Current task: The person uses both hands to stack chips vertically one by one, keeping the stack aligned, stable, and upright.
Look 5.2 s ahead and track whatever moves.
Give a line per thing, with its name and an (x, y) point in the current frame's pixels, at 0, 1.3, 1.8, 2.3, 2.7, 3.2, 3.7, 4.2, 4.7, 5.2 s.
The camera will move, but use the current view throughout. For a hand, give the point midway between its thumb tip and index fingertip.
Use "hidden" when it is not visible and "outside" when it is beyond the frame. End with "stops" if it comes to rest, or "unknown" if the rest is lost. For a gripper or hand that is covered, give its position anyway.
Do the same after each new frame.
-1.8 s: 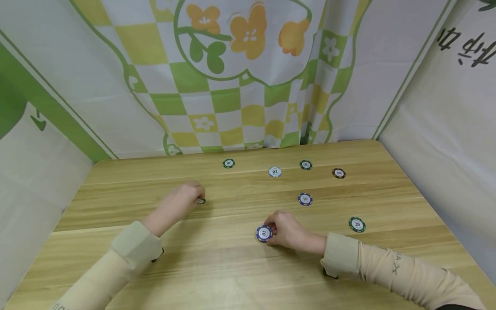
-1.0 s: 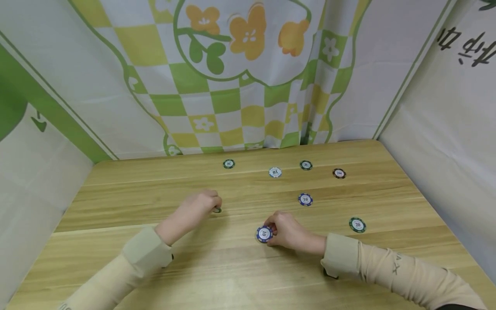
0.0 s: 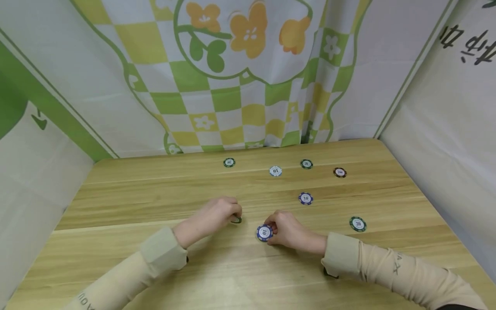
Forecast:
green poker chip: (236, 220) (252, 227) (256, 229) (262, 230) stops
left hand: (233, 217) (246, 221) (247, 223) (252, 225) (254, 226) (254, 227) (254, 227) (244, 205) (233, 184) (223, 169)

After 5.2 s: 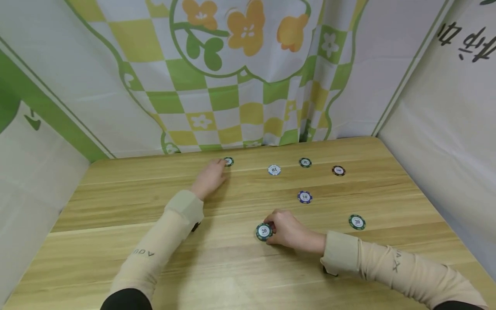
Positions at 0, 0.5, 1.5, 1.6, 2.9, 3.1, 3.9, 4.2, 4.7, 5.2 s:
green poker chip: (229, 161) (229, 162) (230, 171) (230, 173) (229, 179) (228, 180) (236, 189) (239, 195) (242, 202) (247, 211)
left hand: (222, 169) (224, 165) (225, 173) (224, 172) (225, 177) (225, 177) (230, 187) (231, 191) (235, 197) (241, 206)

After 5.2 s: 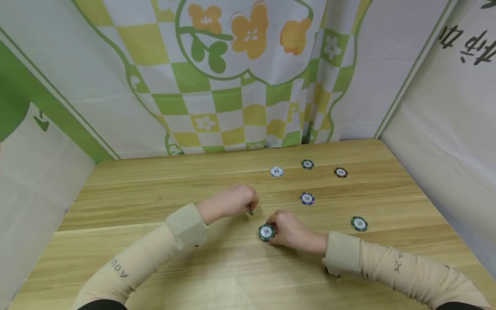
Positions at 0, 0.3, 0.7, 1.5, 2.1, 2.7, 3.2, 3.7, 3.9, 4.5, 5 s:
green poker chip: (250, 211) (251, 213) (252, 219) (259, 224) (260, 228) (265, 230) stops
left hand: (243, 207) (245, 210) (248, 216) (249, 217) (250, 223) (253, 226) (255, 226) (253, 228) (254, 231) stops
right hand: (261, 233) (261, 232) (261, 233) (261, 232) (261, 232) (261, 232) (261, 232) (261, 232) (261, 233) (271, 216) (269, 189)

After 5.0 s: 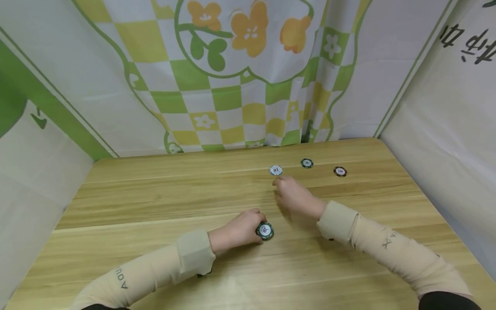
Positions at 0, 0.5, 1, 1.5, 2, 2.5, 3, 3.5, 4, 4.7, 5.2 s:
white poker chip: (276, 171) (274, 170) (274, 171) (273, 174) (276, 183) (284, 193) (286, 204) (284, 213) (280, 220) (273, 227) (268, 229)
right hand: (268, 188) (266, 176) (266, 168) (269, 176) (269, 182) (273, 190) (275, 197) (275, 205) (274, 211) (269, 220) (266, 223)

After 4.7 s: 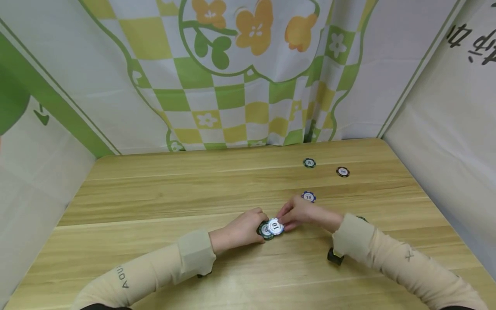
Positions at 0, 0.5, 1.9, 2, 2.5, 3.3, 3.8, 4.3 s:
blue poker chip: (308, 197) (308, 197) (308, 197) (308, 197) (306, 201) (308, 202) (308, 212) (300, 215)
right hand: (271, 219) (268, 222) (275, 211) (277, 209) (289, 201) (297, 200) (298, 204) (293, 208)

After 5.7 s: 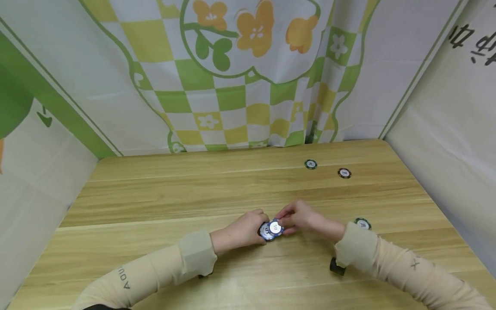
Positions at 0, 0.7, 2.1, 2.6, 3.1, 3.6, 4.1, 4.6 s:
right hand: (271, 220) (266, 224) (275, 221) (299, 219) (321, 212) (339, 217) (348, 223) (345, 226)

